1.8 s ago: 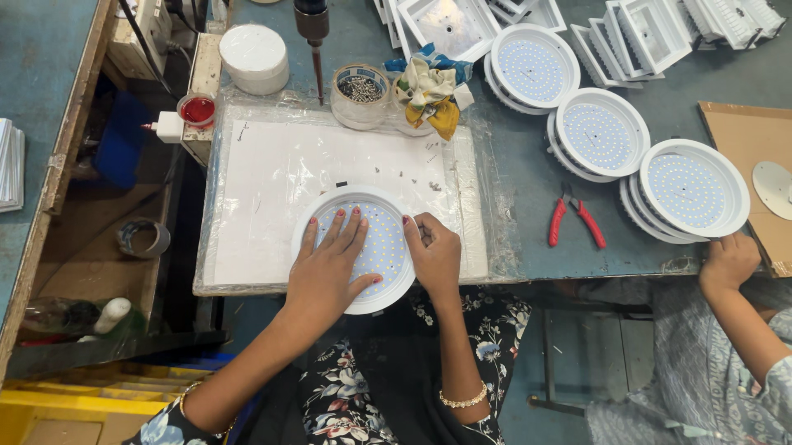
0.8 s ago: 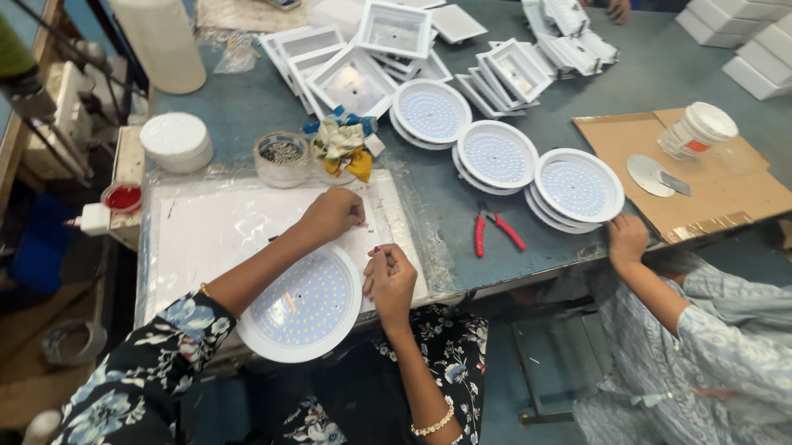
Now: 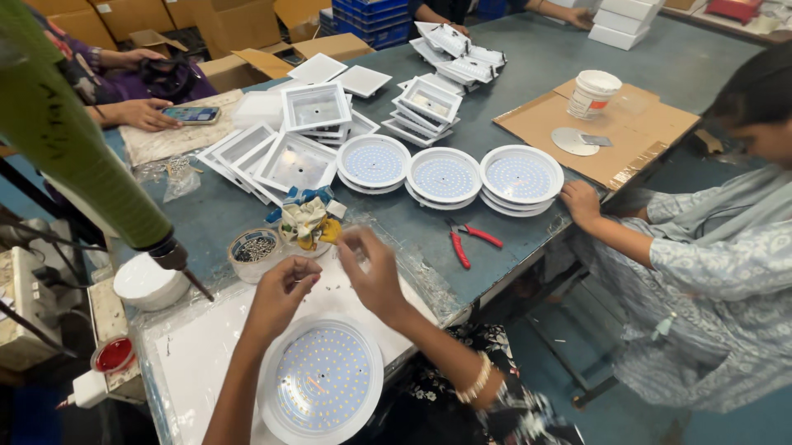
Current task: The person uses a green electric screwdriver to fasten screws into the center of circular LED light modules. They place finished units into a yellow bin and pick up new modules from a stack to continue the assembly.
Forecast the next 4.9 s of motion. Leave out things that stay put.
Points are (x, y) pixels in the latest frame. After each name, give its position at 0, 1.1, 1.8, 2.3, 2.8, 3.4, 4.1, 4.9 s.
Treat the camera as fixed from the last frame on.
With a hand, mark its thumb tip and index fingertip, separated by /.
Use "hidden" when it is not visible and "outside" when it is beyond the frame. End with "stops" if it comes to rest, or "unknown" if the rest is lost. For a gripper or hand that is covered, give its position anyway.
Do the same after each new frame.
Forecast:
green electric screwdriver: (77, 142) (288, 114) (306, 131) (333, 187) (327, 223) (330, 251) (355, 174) (349, 185)
small metal screw: (304, 281) (350, 308) (339, 300) (330, 309) (323, 344) stops
left hand: (319, 279)/(320, 268) (338, 310)/(342, 309) (336, 302)/(335, 300) (317, 313)/(313, 285) (299, 337)/(297, 337) (302, 336)/(292, 336) (304, 321)/(299, 322) (310, 304)/(310, 302)
right hand: (343, 250)/(343, 245) (319, 63)/(219, 142) (349, 114)/(262, 156) (363, 172)/(291, 185) (334, 239)/(285, 253) (324, 276)/(279, 276) (378, 180)/(321, 197) (360, 188)/(316, 202)

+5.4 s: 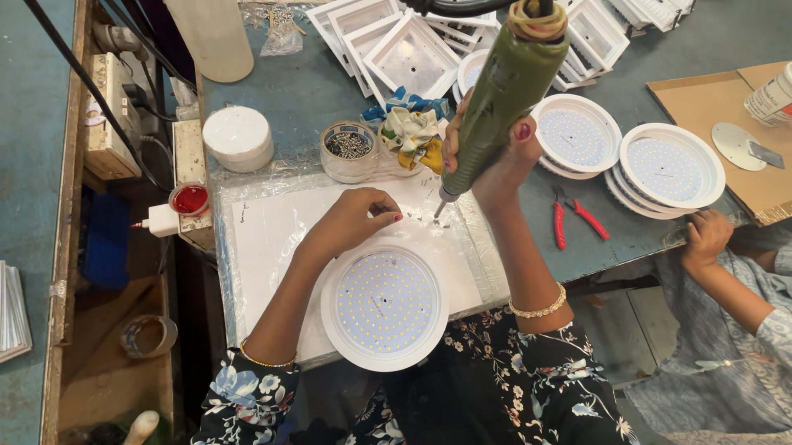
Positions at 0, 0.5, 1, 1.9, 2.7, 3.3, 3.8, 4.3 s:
green electric screwdriver: (501, 105) (492, 111) (515, 84) (513, 75) (603, 83) (630, 105) (606, 114) (593, 136)
small metal screw: hidden hidden (414, 219) (411, 213) (428, 224) (426, 234) (425, 228) (425, 236)
left hand: (398, 219)/(395, 216) (399, 220)/(396, 218) (412, 222)/(411, 205) (412, 220)/(406, 219) (423, 233)/(425, 230) (422, 245)/(424, 241) stops
right hand: (530, 124)/(466, 105) (523, 130)/(459, 114) (560, 105)/(475, 97) (573, 94)/(468, 89) (725, 104)/(554, 96) outside/(603, 99) (771, 143)/(593, 95) (723, 168)/(588, 97)

